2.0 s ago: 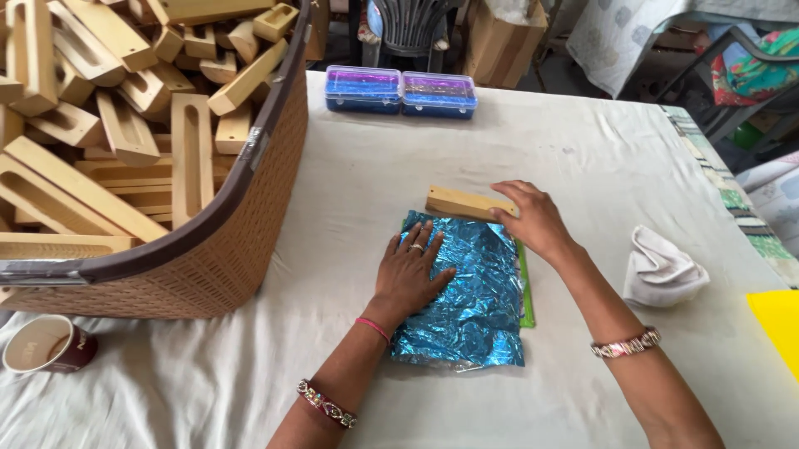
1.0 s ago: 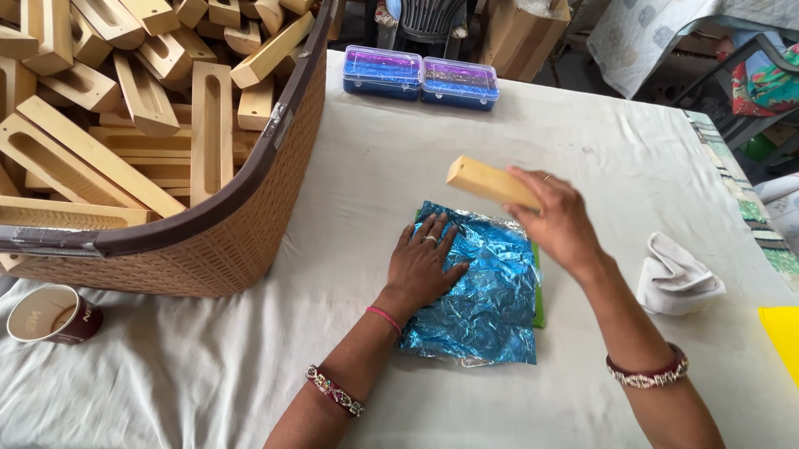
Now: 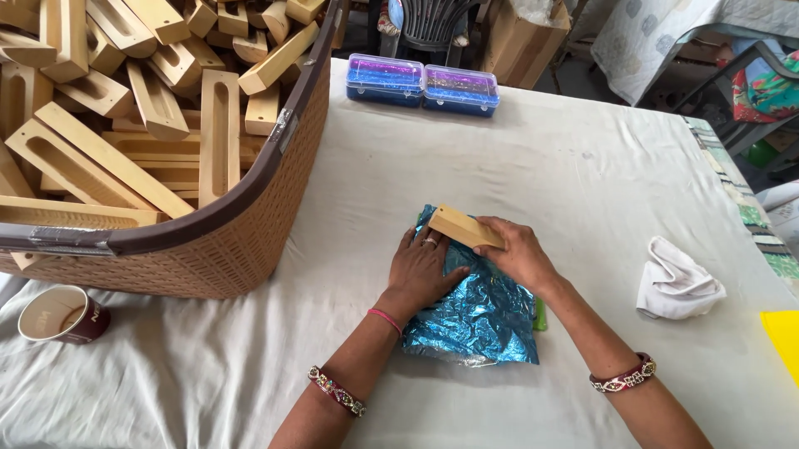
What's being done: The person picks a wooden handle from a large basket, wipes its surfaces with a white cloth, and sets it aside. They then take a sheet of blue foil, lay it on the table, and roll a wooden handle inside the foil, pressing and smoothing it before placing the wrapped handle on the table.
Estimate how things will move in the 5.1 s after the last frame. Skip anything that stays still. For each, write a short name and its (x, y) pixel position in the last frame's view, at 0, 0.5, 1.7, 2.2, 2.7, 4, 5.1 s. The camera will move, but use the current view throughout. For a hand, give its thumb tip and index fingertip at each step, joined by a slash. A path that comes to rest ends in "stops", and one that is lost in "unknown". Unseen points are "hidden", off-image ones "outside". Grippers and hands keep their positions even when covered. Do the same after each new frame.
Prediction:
wooden handle: (468, 229) (465, 232) (459, 236) (472, 239) (471, 239) (481, 248) hidden
blue foil sheet: (473, 299) (473, 299) (473, 299) (473, 299) (476, 297) (482, 280) (478, 286)
left hand: (469, 271)/(446, 226) (436, 264)/(407, 212) (429, 220)/(414, 199) (433, 225)/(418, 200) (435, 229)/(422, 202) (434, 249)/(440, 224) (433, 255)/(429, 248)
right hand: (473, 251)/(478, 218) (472, 252)/(472, 220) (469, 255)/(463, 223) (525, 224)/(523, 210) (507, 248)/(507, 220) (503, 260)/(506, 229) (495, 253)/(497, 234)

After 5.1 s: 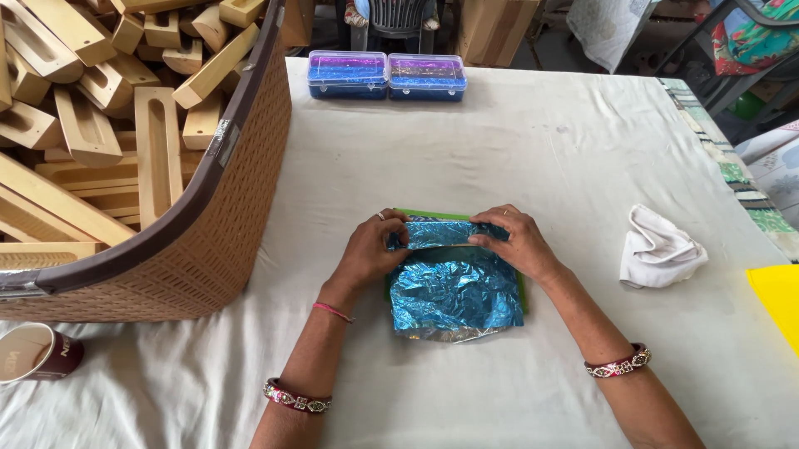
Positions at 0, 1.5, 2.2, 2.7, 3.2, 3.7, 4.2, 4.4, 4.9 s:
blue foil sheet: (454, 278) (449, 266) (451, 268) (448, 269) (446, 265) (443, 259) (446, 260) (445, 262) (436, 258)
left hand: (407, 251)/(402, 244) (386, 246)/(389, 205) (407, 245)/(406, 220) (396, 260)/(400, 215) (407, 255)/(403, 223) (405, 250)/(405, 221) (406, 252)/(407, 225) (405, 255)/(407, 227) (382, 246)/(393, 212)
right hand: (470, 242)/(471, 222) (470, 253)/(476, 225) (471, 241)/(476, 228) (466, 253)/(468, 231) (462, 257)/(468, 232) (461, 259)/(465, 229) (471, 245)/(471, 232) (470, 251)/(468, 235) (465, 259)/(464, 232)

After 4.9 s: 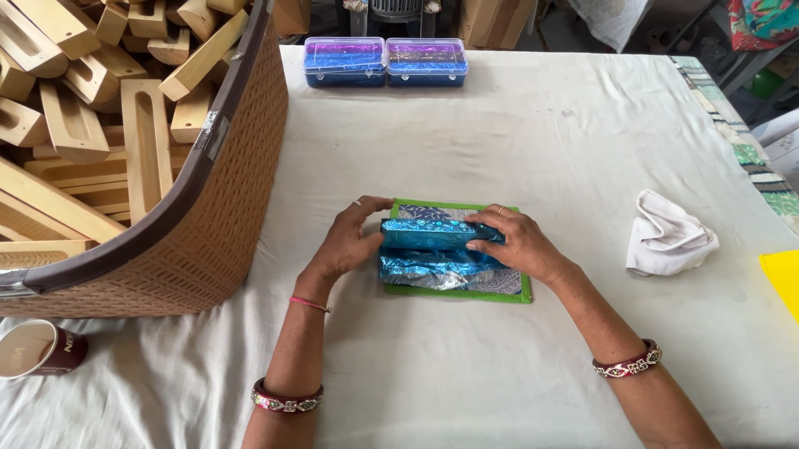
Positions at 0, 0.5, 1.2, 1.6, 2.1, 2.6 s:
blue foil sheet: (437, 248) (434, 241) (437, 236) (442, 239) (438, 239) (451, 238)
left hand: (382, 237)/(392, 202) (410, 237)/(400, 222) (403, 248)/(400, 219) (411, 262)/(398, 233) (354, 229)/(361, 213) (441, 246)/(441, 211)

